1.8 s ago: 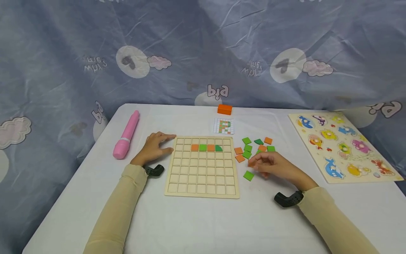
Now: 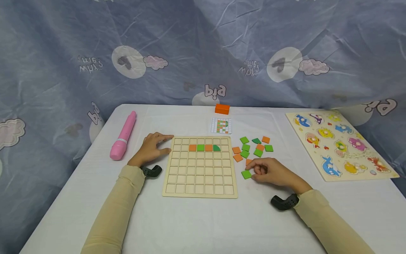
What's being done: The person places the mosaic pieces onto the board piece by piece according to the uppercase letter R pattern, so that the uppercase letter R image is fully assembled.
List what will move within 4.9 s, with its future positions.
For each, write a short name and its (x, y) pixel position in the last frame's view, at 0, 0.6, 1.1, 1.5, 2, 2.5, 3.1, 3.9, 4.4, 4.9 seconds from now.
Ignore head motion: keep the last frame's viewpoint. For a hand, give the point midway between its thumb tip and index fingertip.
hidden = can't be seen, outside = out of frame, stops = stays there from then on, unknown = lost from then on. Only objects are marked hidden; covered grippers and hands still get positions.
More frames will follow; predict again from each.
light green square tile: (246, 174) (246, 174) (246, 170) (237, 166) (220, 158) (207, 155) (194, 154) stops
right hand: (254, 175) (255, 175) (256, 172) (247, 167) (229, 160) (215, 156) (201, 155) (199, 155) (199, 155) (204, 154)

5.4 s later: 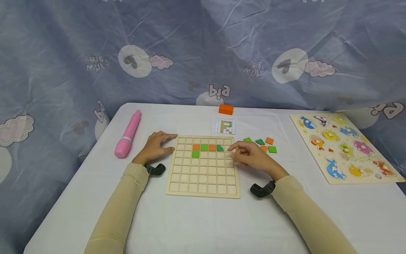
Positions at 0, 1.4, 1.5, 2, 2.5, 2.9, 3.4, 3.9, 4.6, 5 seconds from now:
orange square tile: (253, 164) (253, 164) (253, 164) (253, 164) (253, 163) (252, 160) (239, 163) (218, 161) (200, 160) (195, 160)
right hand: (235, 154) (263, 163) (263, 163) (262, 166) (263, 166) (261, 162) (247, 164) (227, 163) (207, 161) (203, 161)

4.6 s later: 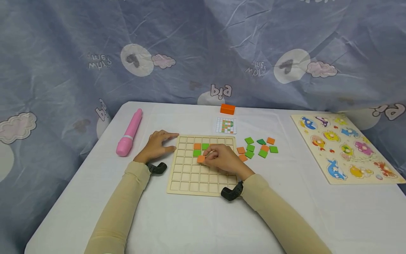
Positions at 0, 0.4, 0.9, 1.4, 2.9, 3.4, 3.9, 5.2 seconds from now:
right hand: (209, 160) (204, 160) (204, 162) (203, 162) (259, 146) (276, 145) (281, 145) (282, 150)

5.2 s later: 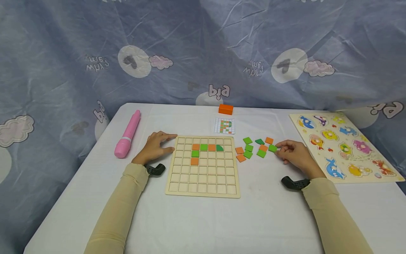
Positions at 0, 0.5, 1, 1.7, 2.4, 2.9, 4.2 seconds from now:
light green square tile: (273, 148) (267, 147) (249, 149) (222, 155) (205, 160) stops
right hand: (280, 149) (274, 149) (256, 151) (231, 157) (213, 161) (211, 162) (223, 157)

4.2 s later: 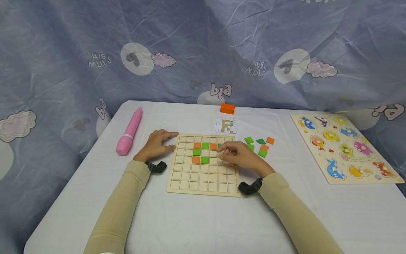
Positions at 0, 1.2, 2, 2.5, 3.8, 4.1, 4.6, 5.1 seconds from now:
orange square tile: (243, 157) (243, 157) (243, 162) (243, 161) (218, 158) (215, 159) stops
right hand: (224, 156) (253, 157) (251, 163) (251, 163) (226, 160) (223, 161) stops

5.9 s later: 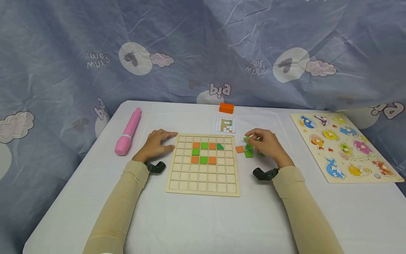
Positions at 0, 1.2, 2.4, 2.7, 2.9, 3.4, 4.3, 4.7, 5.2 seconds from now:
dark green quarter-circle tile: hidden (259, 140) (263, 135) (258, 135) (253, 135) (240, 141) (223, 156) (221, 159) (220, 160)
right hand: (251, 139) (265, 141) (271, 136) (266, 133) (260, 135) (247, 142) (230, 156) (228, 160) (227, 160)

